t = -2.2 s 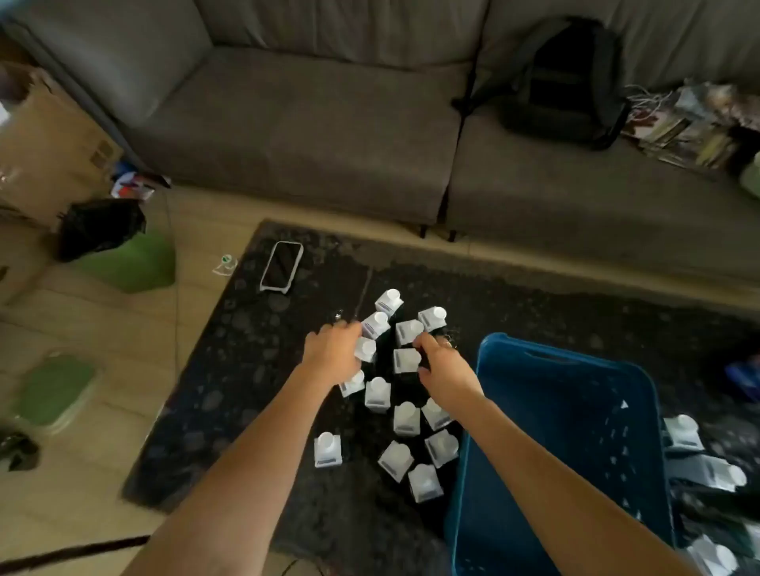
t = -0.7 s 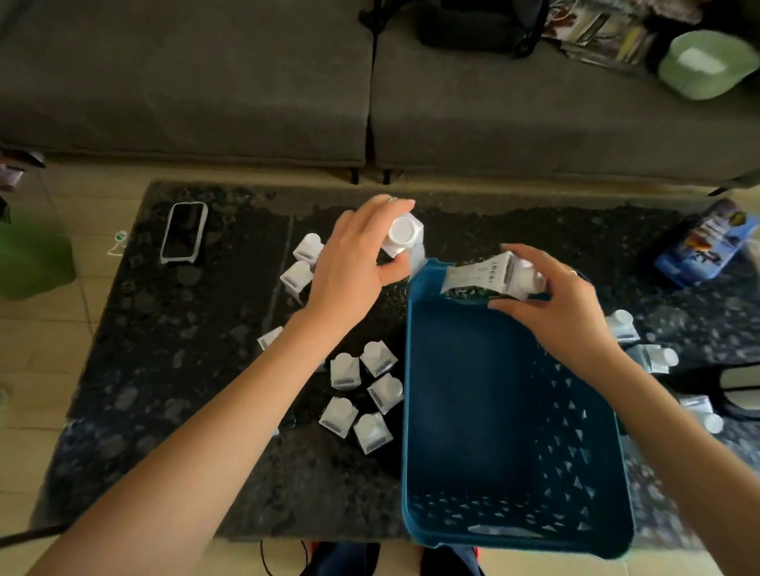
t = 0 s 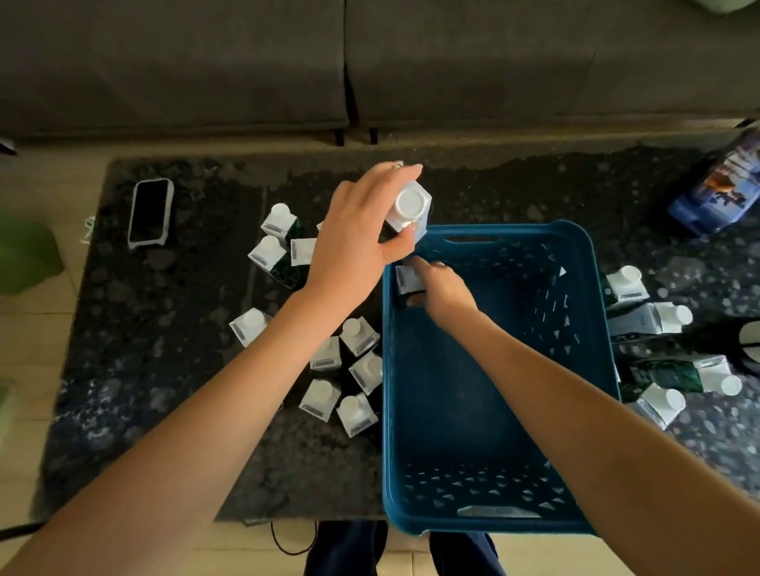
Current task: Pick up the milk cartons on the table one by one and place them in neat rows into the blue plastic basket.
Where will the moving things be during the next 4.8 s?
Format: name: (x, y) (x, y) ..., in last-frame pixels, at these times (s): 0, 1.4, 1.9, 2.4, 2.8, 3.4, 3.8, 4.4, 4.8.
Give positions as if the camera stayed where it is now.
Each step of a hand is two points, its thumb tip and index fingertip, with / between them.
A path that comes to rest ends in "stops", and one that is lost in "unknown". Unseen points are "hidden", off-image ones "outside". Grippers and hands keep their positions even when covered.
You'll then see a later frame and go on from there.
green and white milk carton: (410, 278) (411, 278) (419, 281) (427, 284) (433, 286) (427, 274) (423, 273) stops
green and white milk carton: (408, 210) (452, 277) (456, 278) (461, 283) (461, 283) (467, 280) (455, 273) stops
left hand: (403, 227)/(412, 170) (384, 277)/(379, 251) (410, 277)/(420, 247) (419, 288)/(410, 258) (407, 279)/(420, 250) (425, 300)/(405, 254) (427, 289)/(411, 260) (431, 282)/(404, 260) (429, 279)/(406, 261)
right hand: (420, 297)/(408, 253) (448, 288)/(461, 264) (439, 289)/(463, 262) (456, 263)/(469, 295) (451, 304)/(455, 257) (483, 257)/(481, 272) (469, 287)/(463, 255) (452, 290)/(464, 259) (448, 284)/(462, 262)

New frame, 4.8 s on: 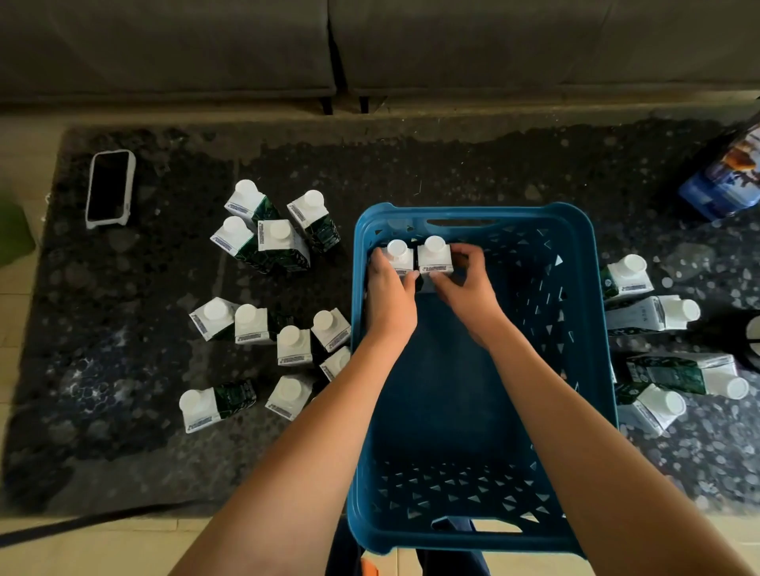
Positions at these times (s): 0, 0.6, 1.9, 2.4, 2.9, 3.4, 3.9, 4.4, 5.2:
green and white milk carton: (400, 258) (379, 257) stops
green and white milk carton: (433, 258) (415, 256) (372, 295) (374, 296) stops
green and white milk carton: (325, 422) (325, 422) hidden hidden hidden hidden hidden hidden (435, 339)
left hand: (410, 267)/(386, 247) (382, 283)/(362, 247) (346, 290)/(332, 265) (346, 291)/(333, 268) (343, 289)/(333, 266) (343, 289)/(332, 267) (258, 395)/(261, 364) (296, 417)/(292, 378) (291, 404)/(272, 372)
right hand: (432, 273)/(448, 248) (409, 287)/(431, 257) (372, 295)/(376, 274) (371, 297)/(407, 268) (360, 309)/(394, 283) (374, 329)/(413, 275) (271, 443)/(271, 428) (322, 452)/(321, 397) (400, 365)/(424, 328)

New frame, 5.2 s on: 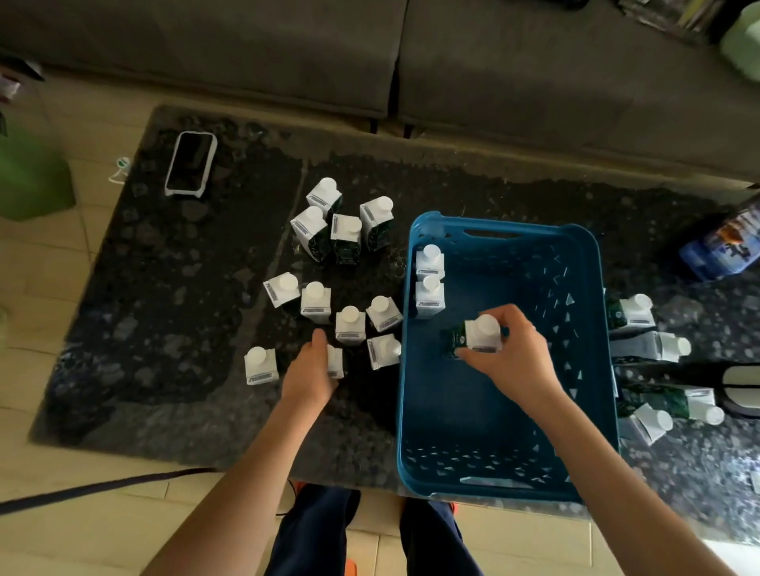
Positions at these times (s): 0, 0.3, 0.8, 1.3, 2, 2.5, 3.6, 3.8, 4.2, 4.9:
green and white milk carton: (477, 335) (433, 330) (423, 331) (426, 332) (432, 336) hidden (442, 334) (434, 328) stops
green and white milk carton: (334, 362) (334, 360) (334, 360) (327, 362) (513, 342) (477, 385) (433, 384) (434, 372) stops
left hand: (337, 375)/(325, 345) (337, 370)/(324, 344) (334, 370)/(325, 344) (326, 377)/(314, 342) (422, 326)/(431, 313) (420, 361)/(436, 333) (419, 328)/(439, 306) (405, 290)/(416, 254) (410, 282)/(399, 260) (409, 283)/(401, 264)
right hand: (455, 347)/(478, 320) (412, 341)/(434, 317) (410, 349)/(433, 316) (421, 345)/(433, 312) (501, 365)/(529, 336) (468, 405)/(479, 375) (432, 402)/(433, 370) (435, 394)/(437, 355) (453, 343)/(467, 326) (415, 329)/(430, 318)

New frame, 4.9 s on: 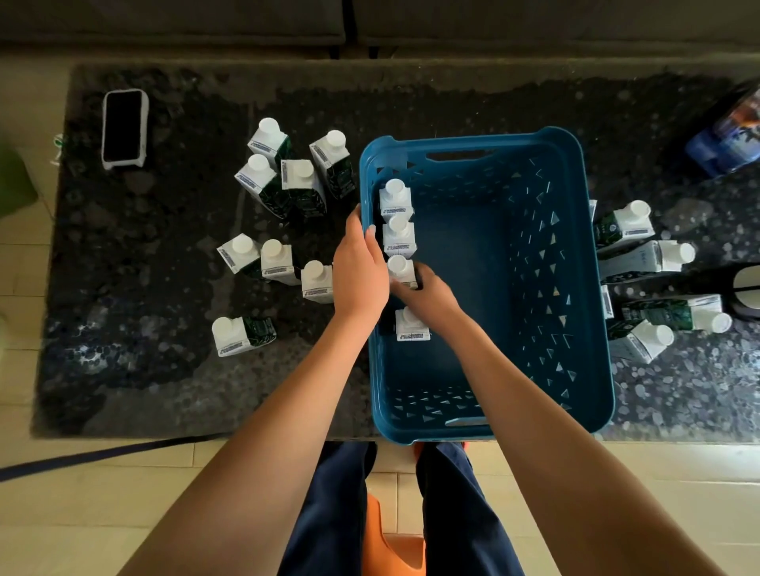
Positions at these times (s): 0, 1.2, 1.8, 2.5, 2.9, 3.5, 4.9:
green and white milk carton: (412, 325) (400, 320) (398, 323) (398, 323) (398, 323) (398, 323) (402, 313)
green and white milk carton: (316, 280) (316, 280) (310, 277) (301, 272) (356, 239) (450, 362) (403, 359)
green and white milk carton: (237, 335) (237, 335) (249, 326) (263, 316) (267, 314) (274, 312) (274, 312)
left hand: (367, 225)/(358, 205) (367, 227)/(360, 210) (250, 338)/(231, 281) (268, 335)/(258, 300) (293, 308)/(284, 276) (370, 253)/(362, 242) (367, 251)/(360, 237)
right hand: (385, 276)/(405, 262) (404, 350)/(416, 303) (299, 281)/(291, 241) (298, 292)/(299, 251) (369, 263)/(384, 212) (444, 389)/(437, 341) (412, 336)/(404, 297)

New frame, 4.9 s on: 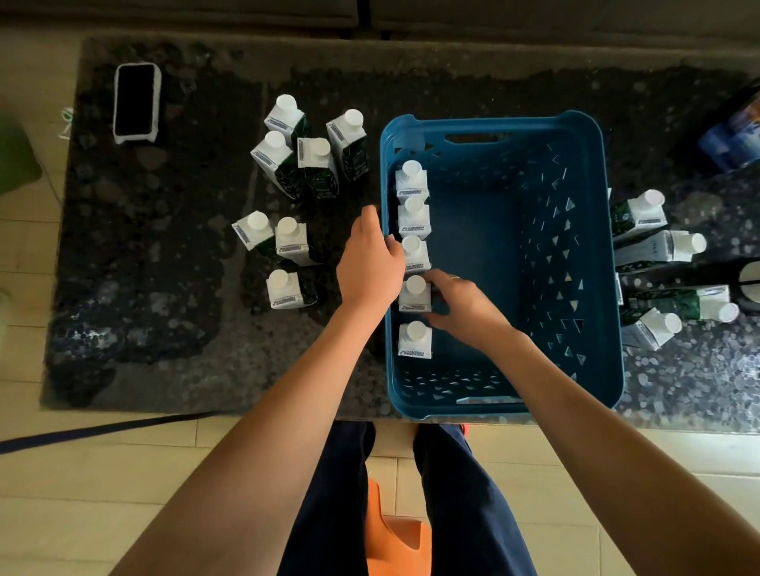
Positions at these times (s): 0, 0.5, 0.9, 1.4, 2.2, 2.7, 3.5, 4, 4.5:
green and white milk carton: (287, 290) (287, 290) (287, 290) (287, 290) (287, 290) (287, 290) (287, 289) (288, 288) (289, 272)
left hand: (385, 230)/(378, 216) (386, 231)/(377, 218) (385, 232)/(378, 217) (386, 232)/(379, 217) (385, 232)/(379, 219) (385, 232)/(379, 218) (303, 248)/(303, 244) (292, 308)/(280, 276) (284, 294)/(284, 240)
right hand: (424, 317)/(417, 279) (457, 274)/(437, 240) (425, 274)/(418, 235) (456, 292)/(453, 263) (423, 357)/(417, 315) (424, 348)/(420, 309) (432, 272)/(436, 261) (314, 307)/(292, 266) (286, 304)/(293, 249)

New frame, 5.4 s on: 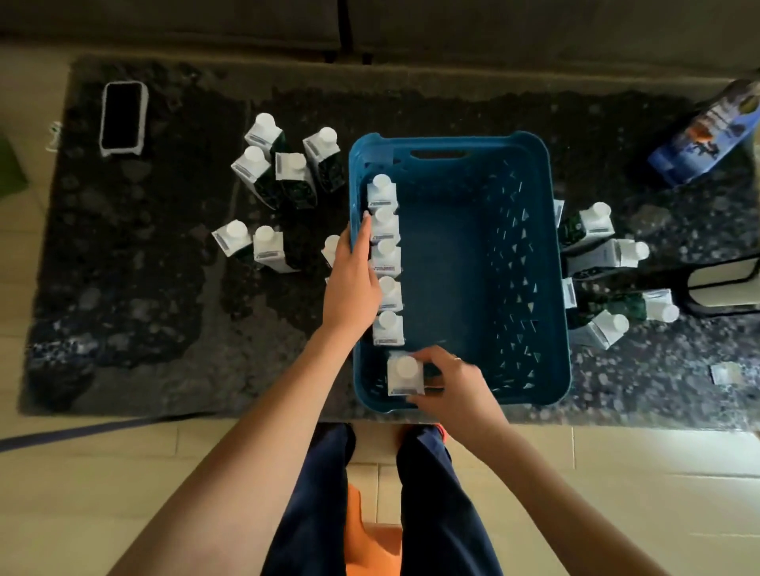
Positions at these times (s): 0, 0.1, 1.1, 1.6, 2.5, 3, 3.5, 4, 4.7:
green and white milk carton: (332, 249) (332, 249) (332, 249) (320, 229) (291, 183) (414, 117) (433, 187) (416, 188) (419, 195)
left hand: (370, 258)/(364, 208) (370, 258)/(363, 208) (373, 253)/(368, 205) (272, 267)/(258, 211) (302, 223)/(284, 192) (375, 165)/(334, 121) (359, 138)/(359, 161) stops
right hand: (408, 401)/(406, 360) (398, 393)/(393, 355) (433, 360)/(425, 346) (321, 248)/(313, 214) (277, 198)/(296, 166) (408, 133)/(450, 97) (410, 203)/(436, 174) (402, 206)/(421, 181) (420, 214)/(426, 188)

